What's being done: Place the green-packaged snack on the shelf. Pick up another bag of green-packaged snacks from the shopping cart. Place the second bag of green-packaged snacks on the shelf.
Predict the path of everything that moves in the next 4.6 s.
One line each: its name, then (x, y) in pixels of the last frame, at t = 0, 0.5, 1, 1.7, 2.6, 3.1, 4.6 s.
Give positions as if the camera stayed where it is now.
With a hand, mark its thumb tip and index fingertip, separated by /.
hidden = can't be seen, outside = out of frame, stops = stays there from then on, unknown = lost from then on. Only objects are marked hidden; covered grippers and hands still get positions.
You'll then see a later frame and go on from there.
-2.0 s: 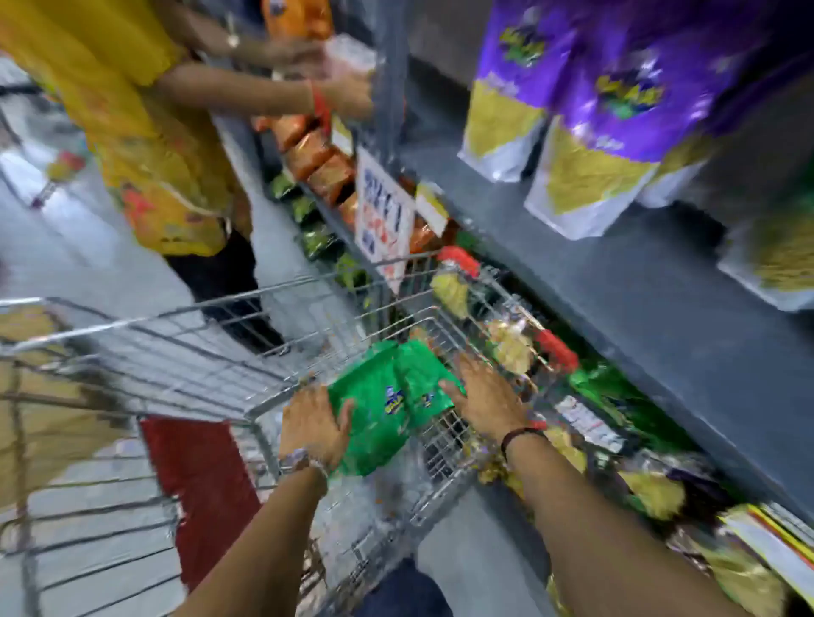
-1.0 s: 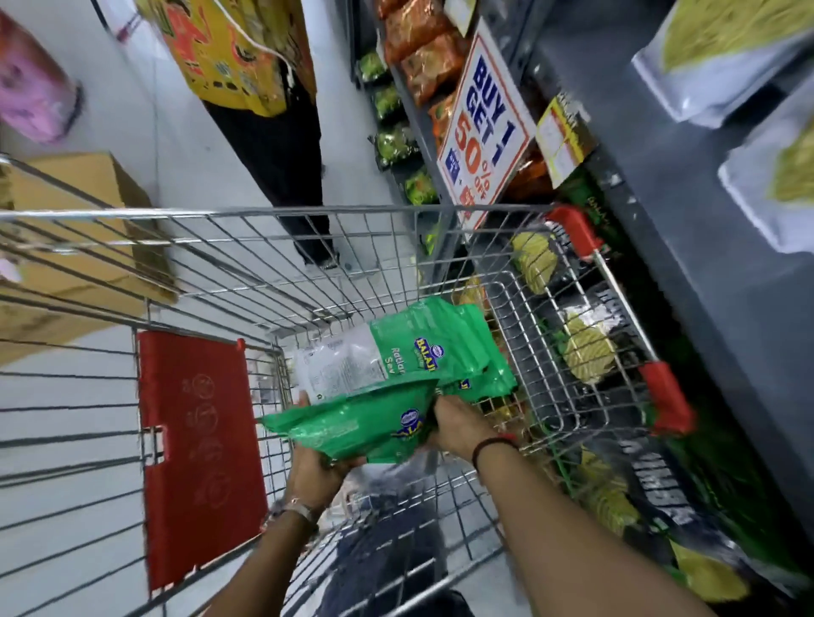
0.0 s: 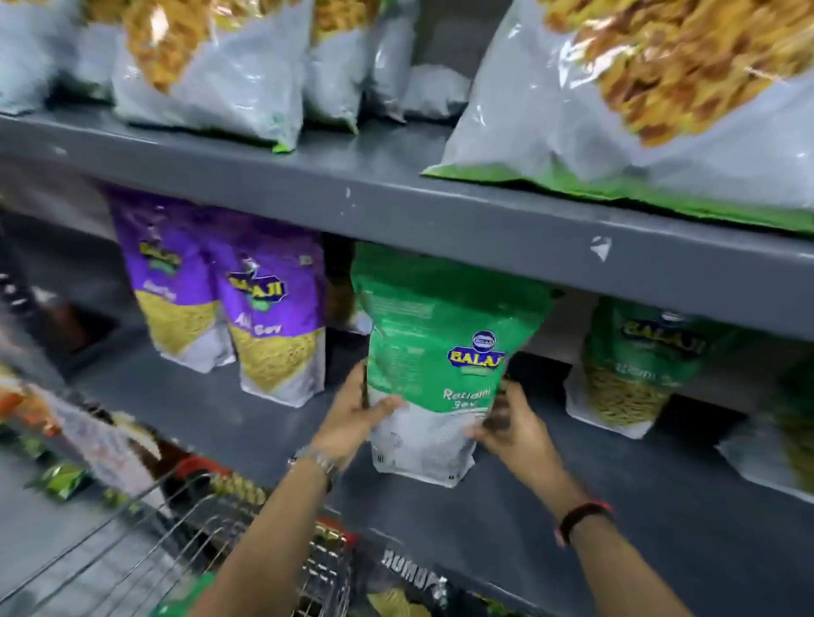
green Balaji Ratlami Sev bag: (439, 363) (439, 380) (423, 353) (430, 349) stops
green Balaji Ratlami Sev bag: (186, 600) (186, 600) (186, 600) (186, 600) outside outside (680, 451)
left hand: (413, 404)/(395, 362) (393, 422)/(374, 391) (368, 426)/(348, 398) (345, 441)/(329, 425) outside outside (632, 536)/(583, 469)
right hand: (462, 433)/(479, 392) (452, 474)/(471, 428) (449, 451)/(485, 388) (434, 451)/(467, 417) outside outside (640, 530)/(665, 462)

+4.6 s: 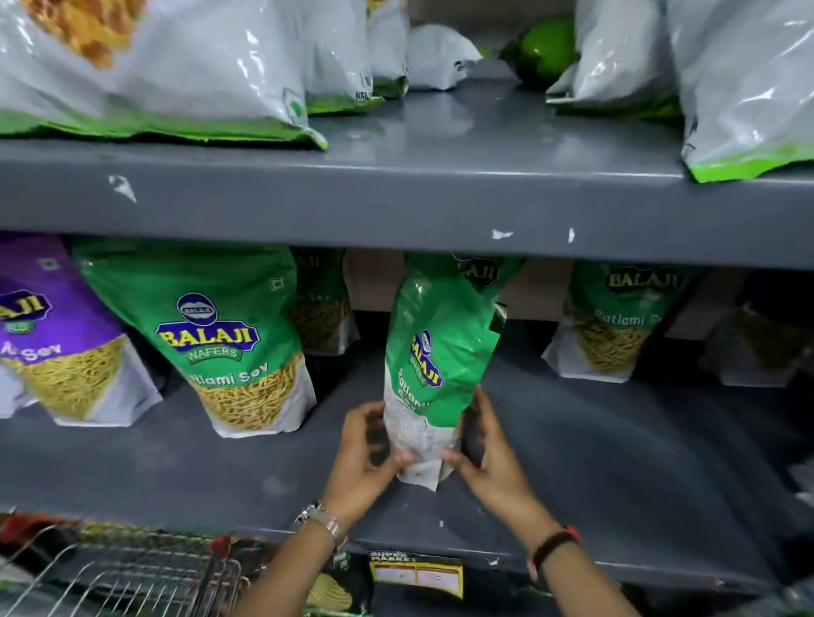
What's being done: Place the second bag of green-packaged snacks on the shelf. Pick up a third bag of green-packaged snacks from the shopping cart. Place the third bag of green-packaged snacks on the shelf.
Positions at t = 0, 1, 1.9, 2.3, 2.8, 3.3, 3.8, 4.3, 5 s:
green Balaji Ratlami Sev bag: (432, 369) (411, 344) hidden hidden hidden (405, 346) stops
green Balaji Ratlami Sev bag: outside outside outside outside outside (42, 576) (555, 420) (590, 371) (639, 395)
left hand: (425, 454)/(394, 407) (399, 440)/(378, 392) outside outside outside outside (564, 503)/(486, 421) (608, 484)/(555, 392) (655, 533)/(582, 427)
right hand: (429, 447)/(465, 381) (429, 444)/(462, 395) outside outside outside outside/(117, 535) (620, 484)/(670, 433) (616, 487)/(612, 416) (624, 513)/(642, 451)

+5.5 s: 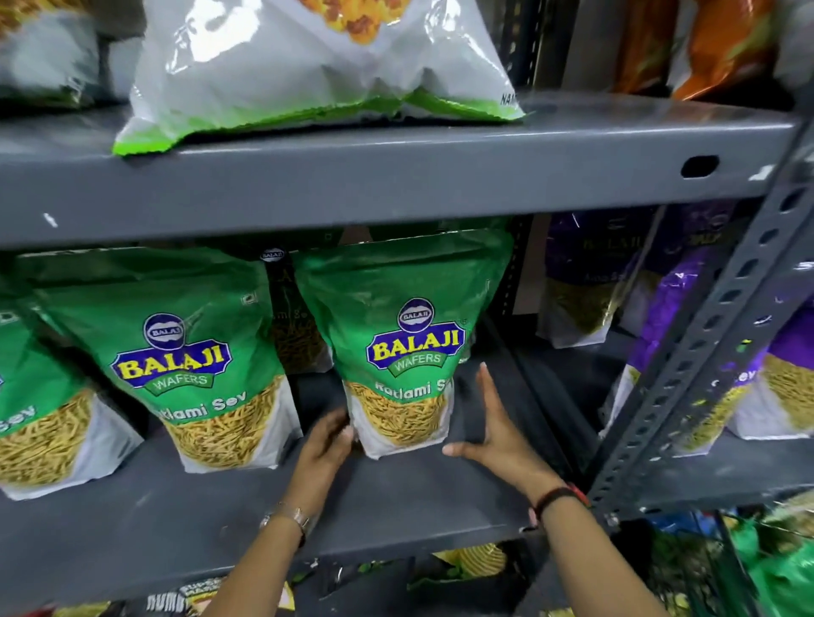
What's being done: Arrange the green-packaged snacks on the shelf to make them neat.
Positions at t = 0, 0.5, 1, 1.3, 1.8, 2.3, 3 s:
green Balaji Ratlami Sev bag: (41, 407) (41, 407) (41, 407) (41, 407) (41, 407) (41, 407) outside
green Balaji Ratlami Sev bag: (184, 361) (184, 361) (184, 361) (184, 361) (231, 368) (253, 369) (304, 367)
green Balaji Ratlami Sev bag: (407, 343) (445, 355) (471, 354) stops
left hand: (366, 434)/(357, 414) (431, 460)/(395, 405) (424, 459)/(390, 413) (220, 465)/(187, 454) (241, 486)/(220, 427) (229, 488)/(190, 431) (33, 489)/(14, 441)
right hand: (440, 449)/(479, 364) (451, 456)/(475, 392) (474, 472)/(508, 432) (332, 479)/(337, 449) (274, 476)/(297, 427) (291, 485)/(334, 424) (72, 487)/(121, 424)

